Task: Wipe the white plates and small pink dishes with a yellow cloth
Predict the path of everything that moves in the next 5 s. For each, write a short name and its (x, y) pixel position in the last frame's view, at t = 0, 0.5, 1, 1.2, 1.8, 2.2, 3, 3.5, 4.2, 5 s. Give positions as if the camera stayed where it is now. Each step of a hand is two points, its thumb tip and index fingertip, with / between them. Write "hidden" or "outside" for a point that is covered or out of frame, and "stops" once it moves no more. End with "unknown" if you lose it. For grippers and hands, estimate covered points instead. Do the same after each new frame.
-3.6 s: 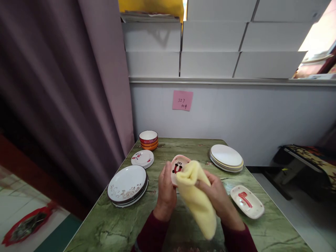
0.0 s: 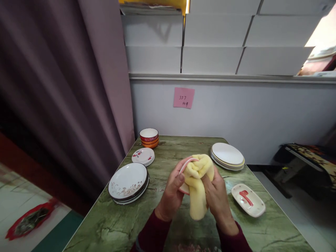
small square pink dish: (184, 172) (179, 173) (183, 187) (183, 184) (180, 175) (180, 186) (183, 183) (182, 174) (188, 167) (196, 172)
yellow cloth: (198, 180) (200, 179) (190, 169) (189, 172) (218, 166) (186, 173) (198, 174) (196, 181) (196, 181) (208, 176)
left hand: (186, 173)/(194, 159) (170, 161)/(176, 158) (175, 160)/(188, 164) unknown
right hand: (199, 168)/(200, 162) (209, 164)/(207, 161) (195, 176)/(190, 168) (189, 179)/(185, 169) (219, 167)/(231, 159) (189, 182)/(184, 172) (202, 176)/(200, 160) (191, 176)/(193, 163) (195, 172)/(195, 167) (199, 175)/(199, 171)

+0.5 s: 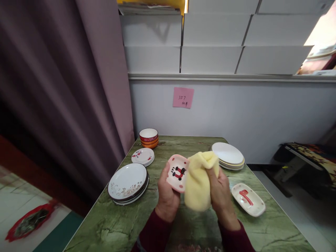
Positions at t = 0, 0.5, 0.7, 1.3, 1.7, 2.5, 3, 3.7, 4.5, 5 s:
small square pink dish: (179, 173) (183, 188) (182, 184) (180, 175) (180, 187) (183, 183) (181, 174) (187, 167) (196, 172) (188, 172)
yellow cloth: (200, 179) (190, 169) (188, 172) (218, 166) (185, 173) (198, 174) (196, 181) (195, 181) (208, 176) (200, 171)
left hand: (169, 161)/(176, 158) (175, 160)/(188, 164) unknown
right hand: (209, 164)/(206, 161) (195, 176)/(190, 168) (189, 179)/(184, 169) (219, 167)/(230, 159) (189, 182)/(183, 172) (202, 176)/(200, 160) (191, 176)/(193, 163) (195, 172)/(195, 167) (199, 176)/(199, 171) (206, 176)/(205, 162)

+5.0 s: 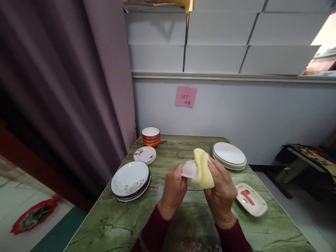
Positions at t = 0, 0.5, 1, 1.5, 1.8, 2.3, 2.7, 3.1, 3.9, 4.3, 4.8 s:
small square pink dish: (190, 170) (196, 162) (197, 167) (193, 161) (193, 167) (193, 163) (186, 171) (177, 169) (184, 167) (182, 171) (187, 179)
yellow cloth: (203, 170) (209, 171) (212, 170) (211, 170) (208, 170) (214, 168) (202, 182) (219, 170) (192, 187) (226, 169) (203, 178)
left hand: (187, 171)/(189, 175) (195, 170)/(195, 180) (188, 170)/(190, 177) (196, 167)/(195, 184) (192, 171)/(191, 173) (196, 171)/(198, 188) (185, 165)/(188, 155) (161, 160)/(174, 157) (174, 159)/(188, 163) (169, 156)/(180, 157) (187, 164)/(191, 169)
right hand: (209, 175)/(208, 161) (205, 170)/(208, 163) (207, 172)/(215, 160) (203, 170)/(208, 162) (212, 175)/(210, 160) (209, 169)/(210, 163) (200, 167)/(193, 170) (219, 164)/(231, 157) (200, 194)/(188, 182) (228, 167)/(230, 158) (196, 176)/(200, 166)

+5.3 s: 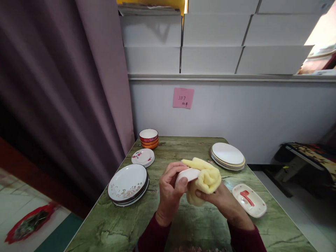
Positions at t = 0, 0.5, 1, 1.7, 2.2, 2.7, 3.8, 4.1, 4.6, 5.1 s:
small square pink dish: (187, 176) (181, 175) (183, 172) (193, 170) (201, 177) (190, 173) (191, 177) (191, 169) (190, 176) (193, 167)
yellow cloth: (204, 178) (198, 176) (193, 180) (207, 174) (215, 184) (202, 175) (203, 179) (209, 175) (201, 179) (210, 175)
left hand: (186, 174)/(189, 171) (176, 166)/(182, 167) (180, 169)/(185, 170) (188, 181)/(194, 171) (194, 180)/(197, 184) (185, 176)/(187, 177) (188, 181)/(192, 183) (198, 174)/(203, 180) (188, 178)/(190, 184) (199, 174)/(203, 178)
right hand: (195, 190)/(194, 164) (193, 186)/(197, 161) (188, 186)/(191, 163) (208, 177)/(202, 161) (202, 179)/(207, 162) (206, 177)/(198, 162) (209, 179)/(200, 165) (204, 174)/(210, 161) (210, 179)/(199, 165) (205, 175)/(212, 160)

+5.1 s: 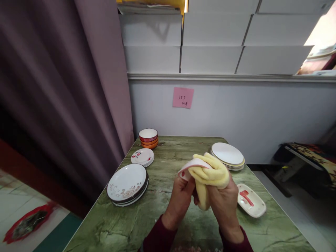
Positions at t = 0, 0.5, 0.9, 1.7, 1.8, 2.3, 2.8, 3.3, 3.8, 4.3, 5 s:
small square pink dish: (192, 167) (192, 175) (190, 168) (189, 169) (187, 171) (175, 171) (187, 177) (181, 174) (185, 190) (185, 176) (190, 184)
yellow cloth: (209, 175) (207, 181) (208, 175) (208, 175) (205, 177) (220, 174) (193, 173) (218, 172) (188, 180) (221, 172) (202, 181)
left hand: (198, 174)/(203, 178) (190, 178)/(192, 186) (199, 175)/(199, 182) (198, 174)/(198, 166) (196, 175)/(193, 163) (164, 162)/(174, 161) (184, 166)/(191, 162) (170, 159)/(183, 161) (178, 163)/(193, 166) (184, 169)/(187, 162) (201, 188)/(202, 176)
right hand: (204, 175)/(212, 160) (204, 180)/(206, 164) (206, 173)/(212, 159) (200, 173)/(207, 161) (199, 172)/(204, 162) (221, 167)/(234, 161) (195, 177)/(193, 166) (218, 174)/(217, 163) (195, 188)/(184, 178) (228, 178)/(221, 167) (207, 177)/(198, 167)

